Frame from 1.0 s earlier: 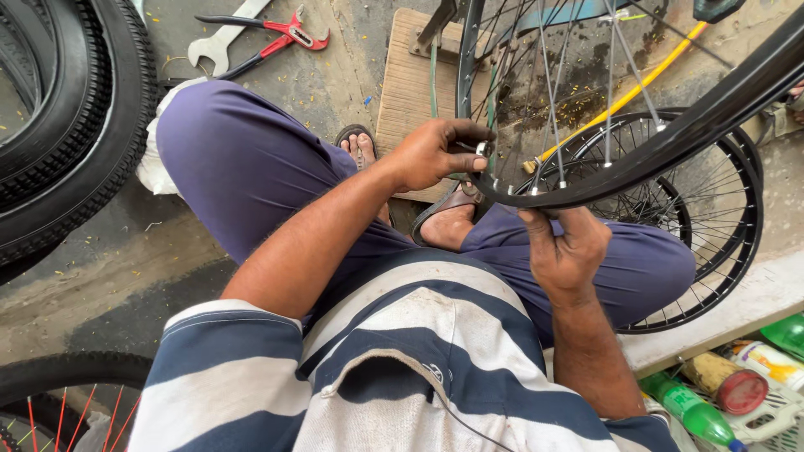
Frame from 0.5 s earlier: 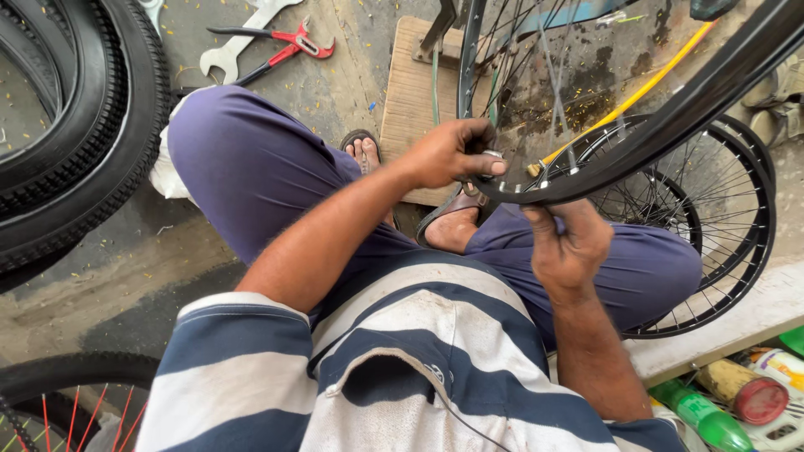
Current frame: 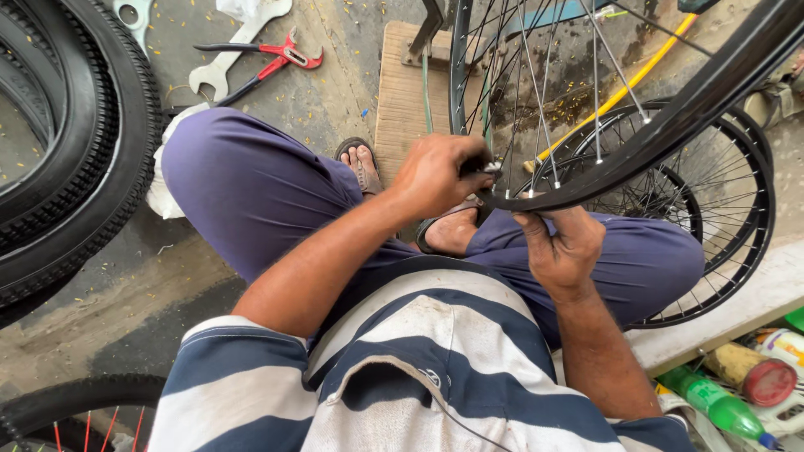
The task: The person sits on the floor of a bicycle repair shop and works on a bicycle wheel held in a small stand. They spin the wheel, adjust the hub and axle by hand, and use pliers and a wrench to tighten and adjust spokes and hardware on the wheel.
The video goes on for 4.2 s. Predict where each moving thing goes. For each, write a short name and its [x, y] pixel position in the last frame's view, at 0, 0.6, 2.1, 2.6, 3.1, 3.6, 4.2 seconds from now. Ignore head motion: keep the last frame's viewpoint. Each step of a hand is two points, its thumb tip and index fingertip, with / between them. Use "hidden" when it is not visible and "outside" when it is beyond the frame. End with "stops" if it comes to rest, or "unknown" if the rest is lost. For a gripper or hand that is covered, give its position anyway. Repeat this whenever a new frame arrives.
black bicycle wheel with silver spokes: [601, 85] [588, 92] [596, 92] [594, 92] [600, 69] [601, 42] [597, 61]
small metal spoke wrench: [491, 167] [476, 160] [489, 152] [494, 164] [500, 179] [486, 163] hidden
left hand: [484, 173]/[478, 154] [469, 160]/[481, 143] [480, 124]/[481, 112] [490, 155]/[475, 133] [485, 181]/[509, 160] [503, 176]/[500, 150] [480, 175]/[473, 144]
right hand: [517, 208]/[528, 194] [560, 202]/[570, 196] [494, 150]/[491, 133] [487, 178]/[499, 164] [514, 213]/[522, 201] [495, 202]/[501, 192] [488, 158]/[486, 149]

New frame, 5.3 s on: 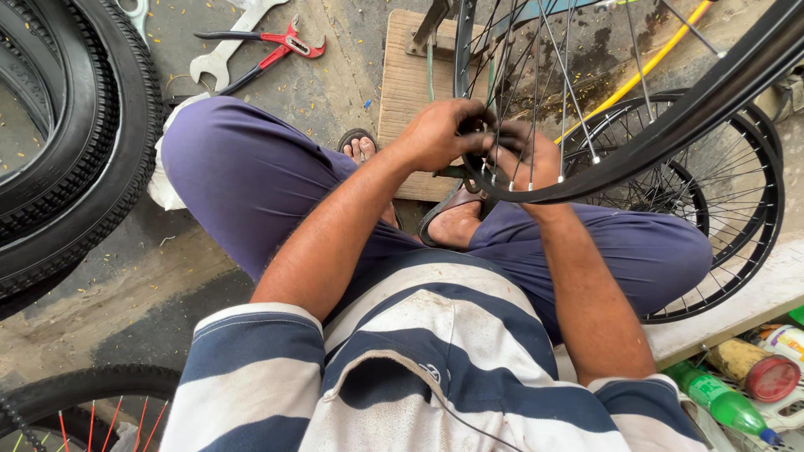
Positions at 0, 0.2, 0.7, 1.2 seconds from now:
right hand: [492, 152]/[499, 133] [485, 178]/[495, 165] [492, 189]/[499, 176] [502, 198]/[513, 184]

